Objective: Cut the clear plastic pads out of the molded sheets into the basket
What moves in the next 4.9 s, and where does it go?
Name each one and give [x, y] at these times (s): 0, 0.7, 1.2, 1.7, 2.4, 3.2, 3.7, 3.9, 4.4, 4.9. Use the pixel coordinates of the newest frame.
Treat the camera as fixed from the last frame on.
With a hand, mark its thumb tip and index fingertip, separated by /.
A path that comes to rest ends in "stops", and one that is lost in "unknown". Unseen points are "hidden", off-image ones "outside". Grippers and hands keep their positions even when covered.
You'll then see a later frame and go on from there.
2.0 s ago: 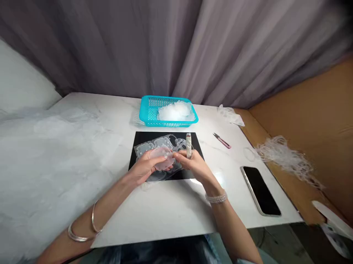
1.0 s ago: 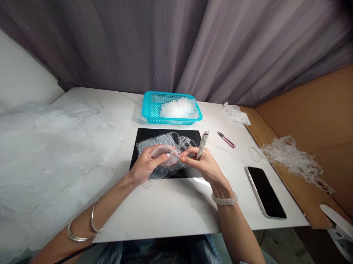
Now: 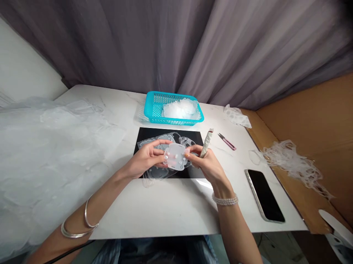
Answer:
craft knife with pale handle: [207, 143] [210, 142] [208, 153] [198, 134] [190, 119] [211, 137] [184, 137] [179, 139] [173, 137] [176, 145]
clear plastic pad: [176, 156] [180, 151] [167, 150] [169, 154] hidden hidden hidden hidden hidden hidden
left hand: [170, 156]/[173, 143] [165, 148]/[168, 143] [165, 151]/[170, 148] [165, 151]/[170, 149] [168, 163]/[170, 149] [173, 168]/[174, 152] [166, 160]/[163, 146] [163, 159]/[163, 147] stops

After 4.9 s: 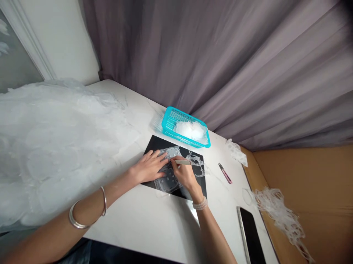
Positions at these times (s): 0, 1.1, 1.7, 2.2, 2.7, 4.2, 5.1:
craft knife with pale handle: [183, 162] [236, 173] [210, 166] [191, 167] [204, 161] [207, 158] [199, 157]
clear molded plastic sheet: [170, 172] [174, 172] [178, 176] stops
clear plastic pad: hidden [207, 162] [168, 164] [167, 159] [165, 154] [172, 152] [167, 157]
left hand: [165, 172]/[169, 161] [166, 173]/[170, 160] [176, 161]/[177, 162] unknown
right hand: [172, 157]/[168, 161] [224, 158]/[219, 157] [196, 151]/[196, 161] [183, 156]/[190, 158] [186, 149]/[195, 154] [184, 150]/[194, 154] [182, 149]/[190, 155]

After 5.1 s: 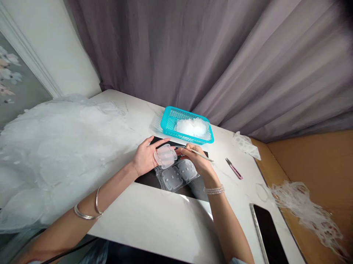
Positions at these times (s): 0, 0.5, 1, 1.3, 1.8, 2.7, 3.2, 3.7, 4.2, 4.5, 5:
craft knife with pale handle: [199, 154] [194, 156] [185, 131] [204, 164] [225, 180] [192, 177] [188, 189] [189, 188] [268, 198] [207, 200] [211, 163]
clear molded plastic sheet: [177, 174] [177, 174] [178, 173] [176, 169] [175, 165] [171, 163] [170, 163] [172, 162] [170, 166] [173, 174] [173, 174]
clear plastic pad: [166, 156] [165, 155] [183, 122] hidden hidden hidden hidden hidden hidden hidden hidden
clear plastic pad: hidden hidden hidden hidden [183, 163] [183, 163] [183, 163] [183, 163] [226, 168] [169, 159] [173, 162]
left hand: [156, 136]/[170, 139] [156, 136]/[169, 137] [174, 173]/[180, 161] [171, 173]/[175, 158] [170, 181]/[181, 175] [171, 182]/[178, 181] [172, 182]/[177, 181] [170, 182]/[178, 174] [180, 174]/[183, 173] [165, 146]/[178, 157] [168, 149]/[181, 161]
right hand: [180, 147]/[190, 153] [174, 153]/[186, 156] [186, 124]/[187, 125] [204, 152]/[206, 159] [208, 164]/[199, 161] [178, 168]/[175, 172] [178, 174]/[173, 173] [179, 171]/[174, 167] [246, 172]/[242, 166] [181, 179]/[163, 171] [196, 159]/[185, 165]

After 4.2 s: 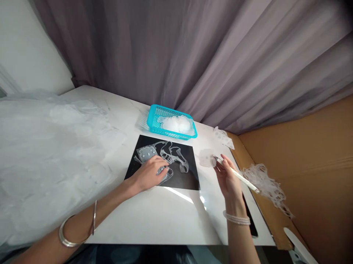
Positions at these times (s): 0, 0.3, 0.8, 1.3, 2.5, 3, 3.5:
craft knife with pale handle: [240, 177] [194, 185] [196, 155] [194, 156] [192, 154] stops
clear molded plastic sheet: [160, 161] [163, 168] stops
clear plastic pad: [208, 158] [158, 155] [162, 158] [164, 159] [164, 162] [164, 163] [166, 161]
left hand: [169, 168]/[172, 167] [153, 143]/[167, 153] [157, 146]/[169, 156] [157, 146]/[170, 156] [159, 151]/[168, 156] [159, 151]/[169, 156] [158, 151]/[164, 154]
right hand: [223, 159]/[221, 155] [171, 170]/[153, 166] [182, 153]/[174, 159] [176, 160]/[173, 161] [178, 157]/[174, 159] [174, 160]/[173, 162] [175, 158]/[175, 161]

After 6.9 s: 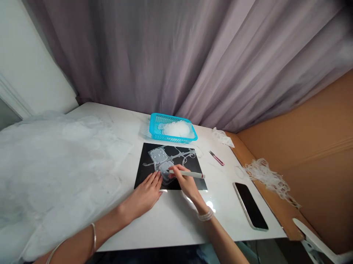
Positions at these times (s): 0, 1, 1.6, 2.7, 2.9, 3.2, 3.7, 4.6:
craft knife with pale handle: [189, 174] [178, 192] [172, 200] [195, 162] [180, 161] [179, 156] [175, 156] [188, 154]
clear molded plastic sheet: [165, 161] [164, 164] [163, 161] [174, 164] stops
clear plastic pad: [167, 168] [167, 168] [167, 168] [162, 178] [161, 178] [164, 175] [164, 173] [163, 168]
left hand: [161, 190]/[165, 178] [159, 189]/[163, 177] [160, 191]/[163, 182] [167, 175]/[168, 173] [168, 177]/[168, 175] [174, 171]/[172, 173] [174, 170]/[172, 170] [171, 163]/[171, 164]
right hand: [176, 165]/[171, 170] [166, 181]/[167, 187] [161, 180]/[155, 176] [185, 162]/[178, 171] [172, 170]/[173, 177] [172, 166]/[173, 171] [176, 161]/[177, 166] [185, 160]/[184, 162]

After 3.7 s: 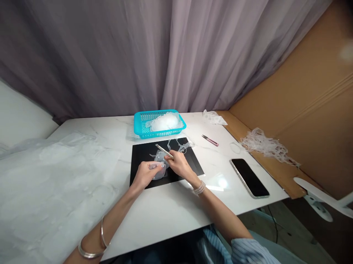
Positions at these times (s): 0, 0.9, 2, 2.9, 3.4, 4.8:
craft knife with pale handle: [164, 151] [178, 145] [181, 147] [181, 145] [182, 146] [190, 138]
clear plastic pad: [157, 170] [152, 166] [157, 165] [162, 161] [162, 156] [173, 139]
left hand: [164, 165]/[165, 166] [157, 160]/[161, 160] [154, 158]/[158, 153] [156, 165]/[160, 160] [152, 158]/[157, 159] [155, 162]/[155, 152]
right hand: [167, 156]/[168, 160] [176, 151]/[176, 154] [164, 155]/[163, 158] [172, 147]/[168, 155] [168, 152]/[170, 155] [176, 138]/[175, 141]

